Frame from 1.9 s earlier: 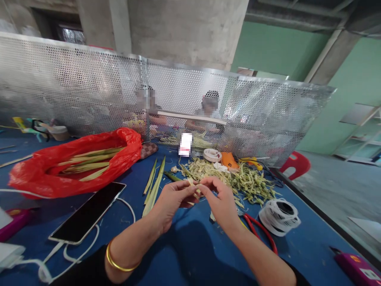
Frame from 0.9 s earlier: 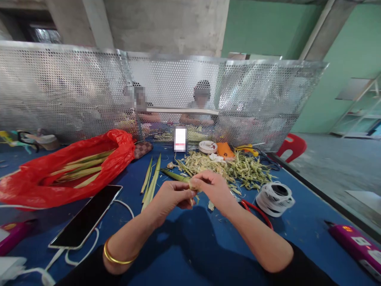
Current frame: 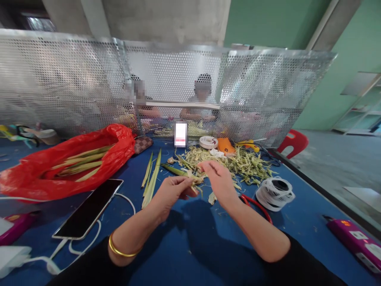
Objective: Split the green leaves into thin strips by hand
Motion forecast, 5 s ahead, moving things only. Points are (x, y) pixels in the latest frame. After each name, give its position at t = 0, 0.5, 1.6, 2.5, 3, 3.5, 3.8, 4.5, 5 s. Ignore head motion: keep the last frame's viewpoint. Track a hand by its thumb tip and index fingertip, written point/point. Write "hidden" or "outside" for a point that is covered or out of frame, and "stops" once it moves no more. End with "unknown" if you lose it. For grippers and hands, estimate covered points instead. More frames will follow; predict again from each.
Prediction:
small knotted pale leaf piece: (195, 180) (189, 182) (188, 177) (190, 180) (196, 191) (182, 173) (182, 173) (179, 176) (181, 180)
left hand: (194, 177)/(196, 187) (191, 177)/(190, 177) (191, 174)/(188, 176) (197, 184)/(192, 195) (197, 190)/(193, 203) (187, 172)/(186, 171) (189, 174)/(189, 172) (187, 174)/(185, 171) (186, 177)/(184, 174)
right hand: (204, 164)/(199, 169) (191, 180)/(193, 183) (198, 179)/(198, 183) (194, 176)/(195, 182) (194, 176)/(195, 182) (185, 182)/(186, 187) (187, 179)/(189, 192) (187, 184)/(189, 196) (185, 188)/(186, 199)

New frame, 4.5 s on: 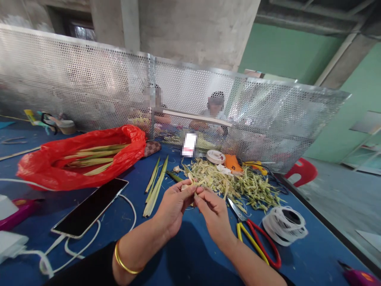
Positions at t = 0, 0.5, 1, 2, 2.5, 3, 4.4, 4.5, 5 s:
small knotted pale leaf piece: (190, 187) (192, 192) (195, 191) (199, 193) (201, 196) (203, 203) (198, 190) (199, 189) (203, 189)
left hand: (199, 186)/(196, 183) (197, 189)/(195, 185) (190, 174)/(195, 183) (200, 183)/(198, 198) (208, 197)/(206, 206) (208, 203)/(203, 216) (198, 183)/(202, 188) (201, 187)/(202, 184) (205, 193)/(203, 198)
right hand: (198, 197)/(199, 210) (195, 201)/(195, 213) (207, 185)/(207, 192) (204, 187)/(202, 190) (205, 187)/(205, 196) (204, 191)/(202, 196) (204, 189)/(203, 192) (202, 189)/(202, 194) (206, 186)/(210, 195)

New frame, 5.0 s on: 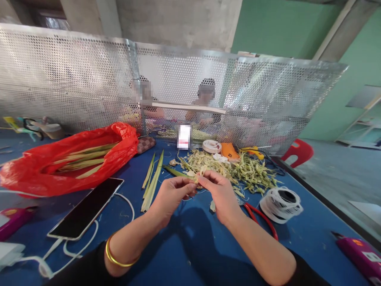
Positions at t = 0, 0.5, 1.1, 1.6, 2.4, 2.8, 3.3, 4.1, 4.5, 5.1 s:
small knotted pale leaf piece: (196, 180) (196, 179) (194, 181) (196, 184) (194, 185) (195, 189) (198, 185) (188, 193) stops
pale split husk strip: hidden hidden hidden hidden hidden hidden hidden (217, 201) (233, 180) (209, 174)
left hand: (198, 184)/(197, 189) (197, 181)/(198, 186) (198, 187)/(196, 190) (195, 188)/(196, 191) (200, 189)/(200, 191) (202, 194)/(201, 199) (202, 190)/(200, 199) (181, 193)/(189, 183) (223, 178)/(222, 175) (211, 164)/(208, 171)
right hand: (199, 177)/(204, 185) (198, 177)/(203, 186) (195, 180)/(197, 187) (199, 176)/(198, 184) (199, 180)/(198, 184) (195, 182)/(194, 187) (203, 175)/(198, 178) (222, 200)/(219, 202) (228, 177)/(227, 180) (215, 168)/(216, 173)

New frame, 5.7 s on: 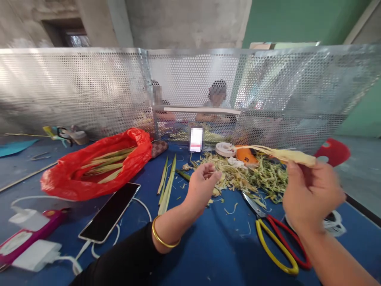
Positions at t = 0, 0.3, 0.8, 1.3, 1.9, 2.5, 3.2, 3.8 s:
pale split husk strip: (286, 156) (238, 178) (227, 178) stops
green pointed leaf: (172, 173) (172, 173) (172, 173) (172, 173) (172, 173) (173, 155) (243, 171) (244, 172)
long pale yellow-green leaf: (166, 196) (166, 196) (166, 196) (166, 196) (159, 180) (161, 179) (164, 179) (164, 179)
left hand: (223, 172)/(218, 166) (195, 163)/(196, 160) (166, 176)/(162, 178) (173, 180)/(169, 181) (166, 161)/(165, 161) (173, 159)/(174, 159) (237, 186)/(229, 197) (226, 179)/(220, 189)
right hand: (285, 165)/(289, 159) (251, 183)/(244, 184) (240, 185)/(238, 188) (235, 188)/(234, 190) (233, 189)/(233, 191) (232, 192)/(232, 193) (239, 177)/(238, 182) (234, 179)/(231, 184)

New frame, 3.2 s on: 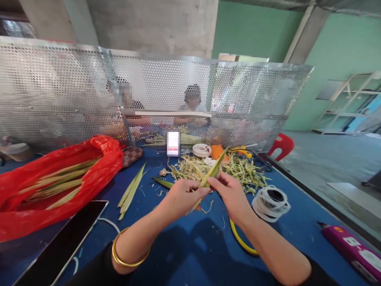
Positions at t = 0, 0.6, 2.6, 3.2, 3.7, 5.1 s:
green pointed leaf: (212, 172) (214, 173) (150, 184) stops
long pale yellow-green leaf: (132, 192) (132, 192) hidden (208, 224) (205, 226) (216, 223)
left hand: (208, 187)/(202, 200) (199, 182)/(193, 193) unknown
right hand: (209, 178)/(209, 183) (205, 182)/(203, 186) (213, 231)/(217, 241) (207, 208)/(206, 212) (208, 212)/(208, 219) (202, 217)/(205, 221)

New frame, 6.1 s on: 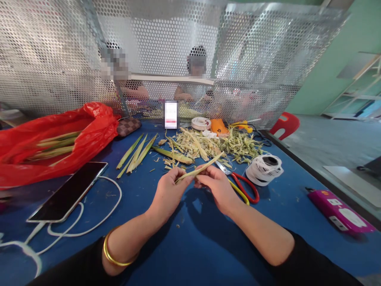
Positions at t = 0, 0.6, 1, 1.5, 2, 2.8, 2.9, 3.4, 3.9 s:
long pale yellow-green leaf: (199, 169) (202, 172) (205, 170) (212, 168) (204, 178) (193, 178) (193, 177) (197, 177) (198, 174)
left hand: (194, 176)/(188, 182) (190, 168)/(187, 183) (201, 180)/(192, 188) (203, 183)/(200, 188) (205, 188)/(196, 196) (198, 179)/(191, 188) (197, 179)/(192, 187) (197, 179)/(192, 186) (192, 176)/(191, 179)
right hand: (195, 177)/(196, 174) (199, 170)/(200, 172) (207, 163)/(208, 166) (210, 159)/(211, 165) (214, 158)/(215, 166) (231, 149)/(230, 147) (224, 153)/(223, 152) (195, 176)/(194, 180) (188, 185)/(187, 184)

